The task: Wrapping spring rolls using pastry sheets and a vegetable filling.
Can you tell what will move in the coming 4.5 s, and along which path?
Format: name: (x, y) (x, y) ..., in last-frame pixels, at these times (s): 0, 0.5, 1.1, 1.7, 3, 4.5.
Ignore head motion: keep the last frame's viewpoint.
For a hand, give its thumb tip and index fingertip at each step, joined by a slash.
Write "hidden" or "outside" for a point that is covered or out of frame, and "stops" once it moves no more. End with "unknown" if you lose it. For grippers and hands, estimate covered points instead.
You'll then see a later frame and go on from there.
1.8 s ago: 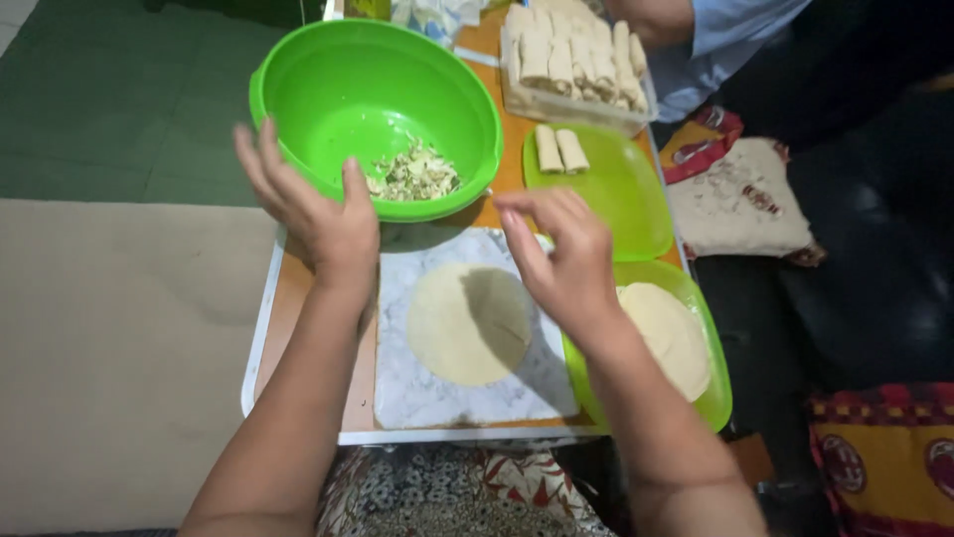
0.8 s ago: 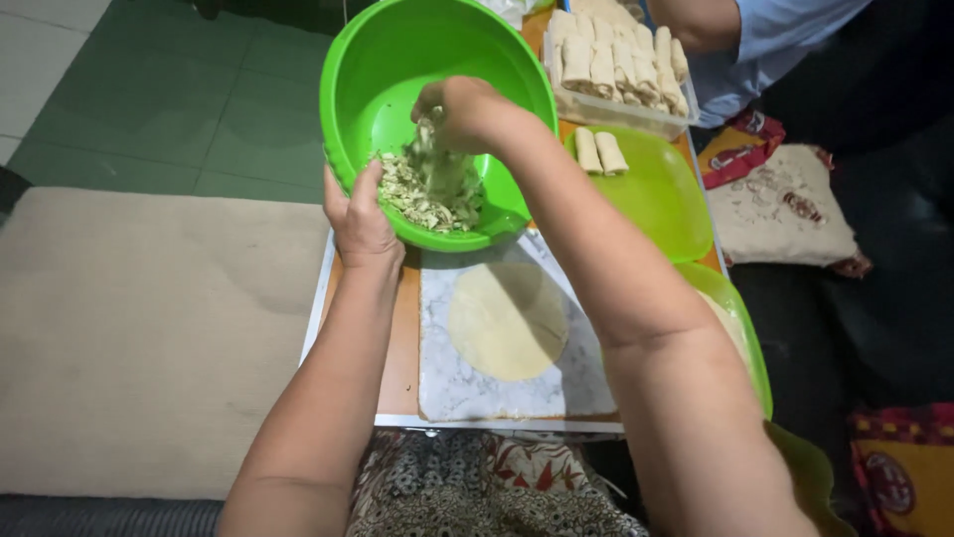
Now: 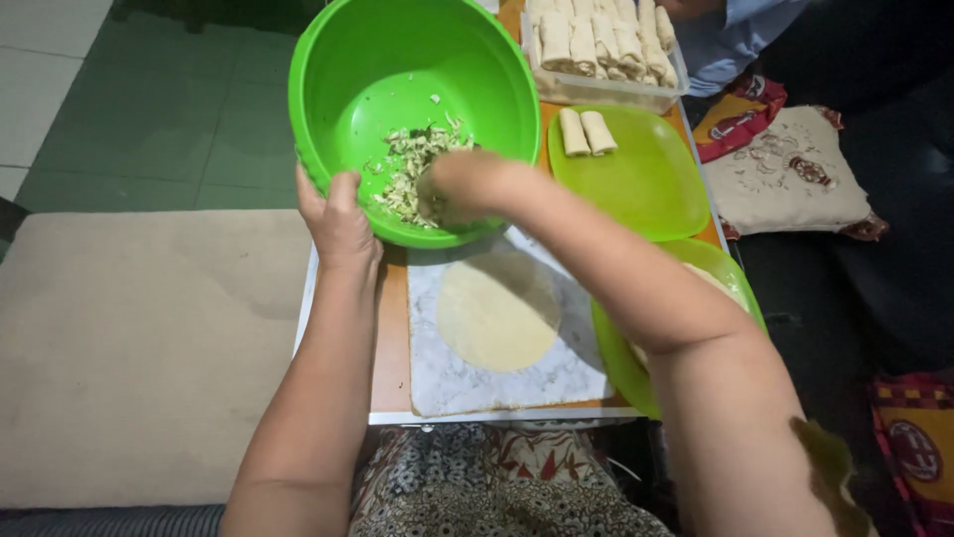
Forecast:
large green plastic bowl: (414, 113) (431, 119) (427, 109) (429, 113) (421, 147) (407, 165)
pinch of shredded vegetable filling: hidden hidden hidden hidden (477, 233) (496, 308)
left hand: (350, 169)/(327, 133) (366, 185)/(341, 135) (361, 177)/(338, 128) (363, 181)/(339, 133) (357, 183)/(327, 139) (343, 184)/(315, 138)
right hand: (452, 215)/(433, 213) (446, 111)/(442, 96) (438, 179)/(433, 177) (461, 157)/(455, 152) (480, 237)/(468, 229) (517, 304)/(508, 295)

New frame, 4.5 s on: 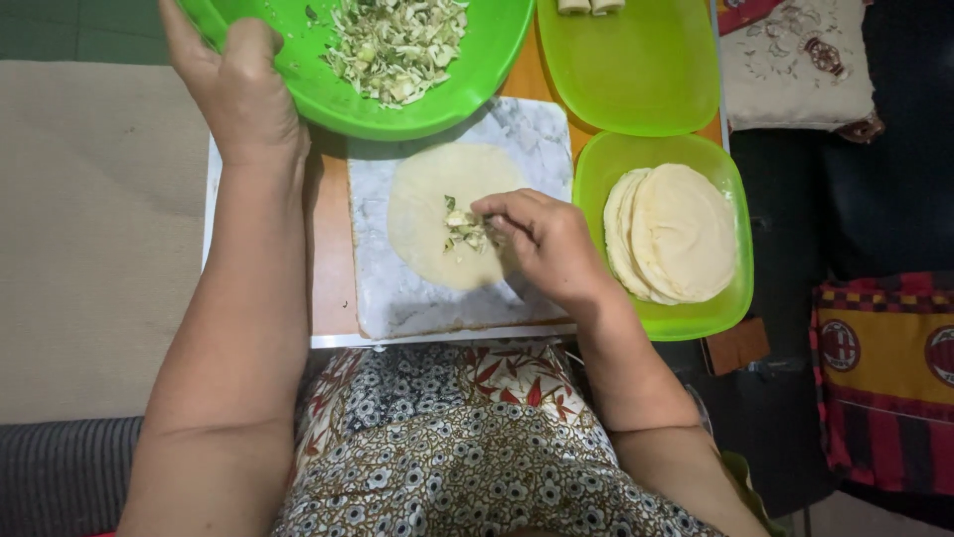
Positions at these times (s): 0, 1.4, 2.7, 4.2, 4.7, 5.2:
large green plastic bowl: (358, 22) (339, 7) (343, 8) (380, 10) stops
left hand: (264, 40)/outside (244, 6)/outside outside (393, 92)/(410, 61) (445, 223)/(451, 210) (434, 247)/(441, 241)
right hand: (492, 224)/(482, 213) (445, 258)/(455, 225) (463, 274)/(465, 206) unknown

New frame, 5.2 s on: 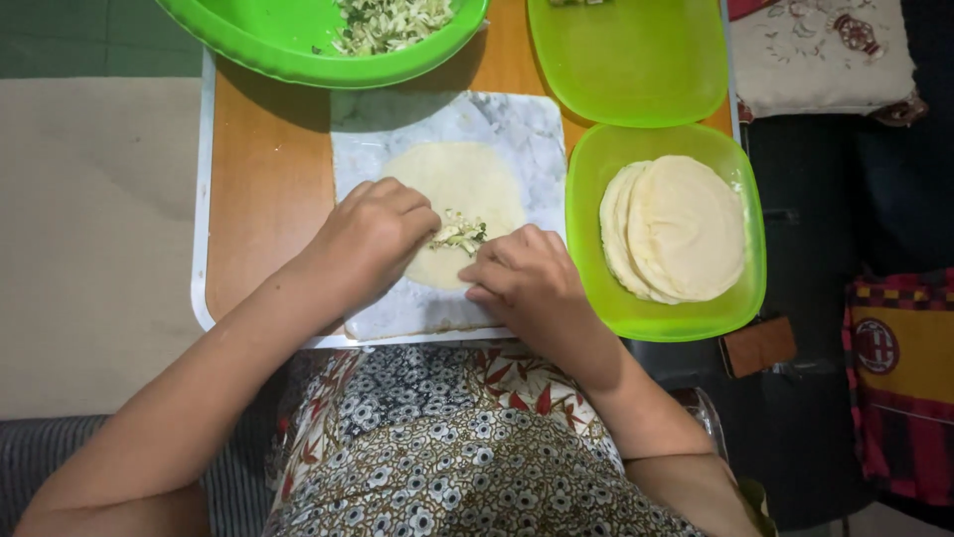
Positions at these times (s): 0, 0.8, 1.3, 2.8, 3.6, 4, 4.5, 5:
round pastry sheet: (452, 215) (447, 201) (447, 199) (444, 201) (444, 199) (433, 203) (432, 204) (434, 218)
left hand: (424, 239)/(430, 233) (445, 248)/(436, 237) (446, 225)/(444, 216) (469, 294)/(485, 230) (493, 257)/(498, 218) (481, 212)/(487, 164) (468, 209)/(485, 173) (467, 206)/(496, 190)
right hand: (471, 297)/(467, 278) (462, 240)/(469, 225) (478, 230)/(477, 214) (503, 269)/(498, 235) (503, 252)/(499, 236) (479, 275)/(470, 254) (470, 273)/(466, 257) (452, 279)/(445, 257)

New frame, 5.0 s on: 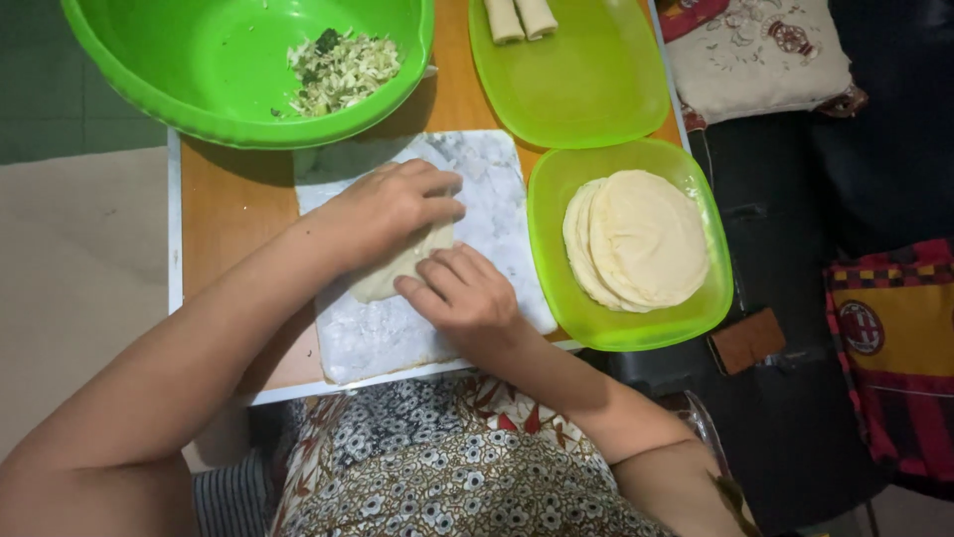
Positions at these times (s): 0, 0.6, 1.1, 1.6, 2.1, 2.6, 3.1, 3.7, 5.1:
round pastry sheet: (405, 245) (406, 247) (408, 234) (398, 235) (399, 230) (397, 225) (402, 226) (411, 226) (404, 240)
pinch of shredded vegetable filling: hidden hidden hidden (413, 257) hidden hidden hidden hidden (432, 276)
left hand: (428, 230)/(453, 212) (417, 214)/(434, 202) (387, 301)/(382, 256) (396, 285)/(388, 277) (391, 256)/(382, 255) (420, 295)/(434, 255) (432, 307)/(433, 252) (398, 271)/(388, 229) (421, 313)/(409, 298)
right hand: (418, 301)/(408, 281) (425, 302)/(414, 281) (450, 266)/(449, 247) (431, 284)/(436, 250) (427, 258)/(422, 240) (438, 250)/(433, 235) (476, 284)/(466, 256) (459, 271)/(460, 236) (453, 290)/(445, 279)

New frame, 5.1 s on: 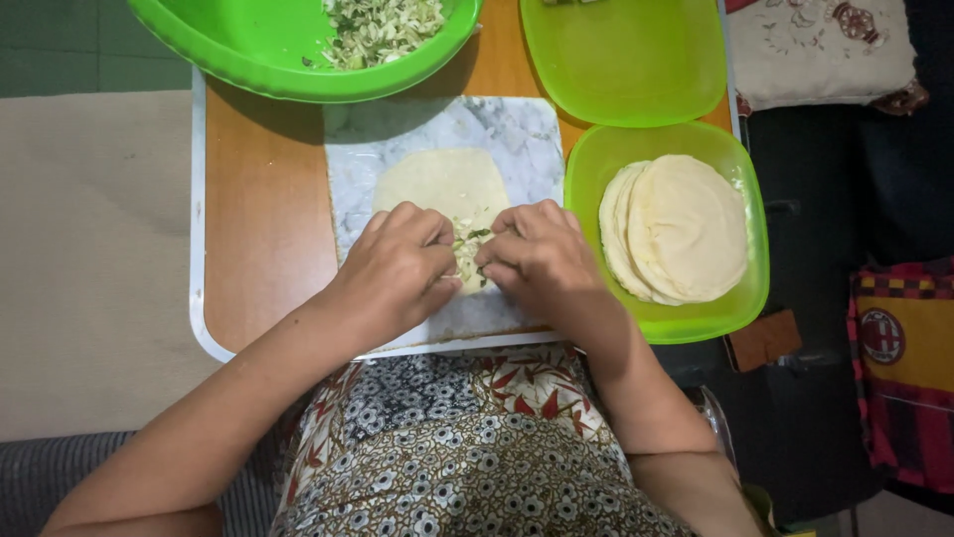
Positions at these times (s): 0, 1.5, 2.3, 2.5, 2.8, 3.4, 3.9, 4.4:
left hand: (454, 291)/(443, 275) (465, 276)/(452, 235) (446, 263)/(445, 236) (447, 265)/(446, 230) (435, 259)/(446, 234) (444, 281)/(448, 245) (436, 229)/(440, 204) (461, 276)/(472, 244)
right hand: (489, 270)/(482, 258) (480, 254)/(486, 248) (481, 248)/(475, 224) (492, 254)/(485, 235) (470, 306)/(465, 287) (465, 237)/(472, 237) (471, 224)/(471, 218) (512, 225)/(507, 213)

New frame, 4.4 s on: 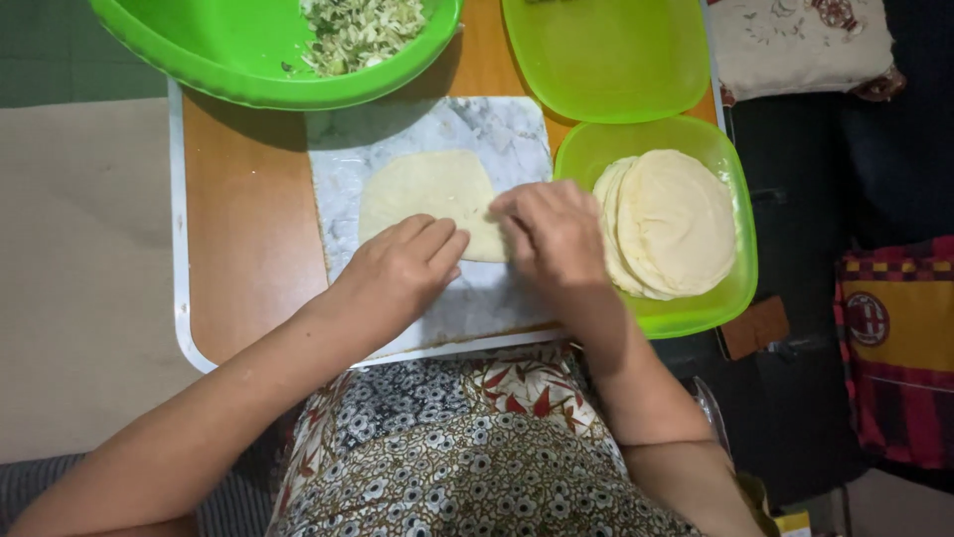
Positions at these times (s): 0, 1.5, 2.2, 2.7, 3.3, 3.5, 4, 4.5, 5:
left hand: (452, 277)/(462, 244) (475, 220)/(464, 167) (456, 192)/(462, 156) (445, 193)/(462, 170) (453, 206)/(490, 175) (464, 213)/(487, 197) (451, 190)/(453, 183) (453, 231)/(467, 214) (443, 222)/(468, 196)
right hand: (501, 225)/(496, 213) (469, 276)/(460, 255) (466, 285)/(466, 271) (461, 281)/(453, 261) (451, 287)/(435, 265) (447, 290)/(435, 269) stops

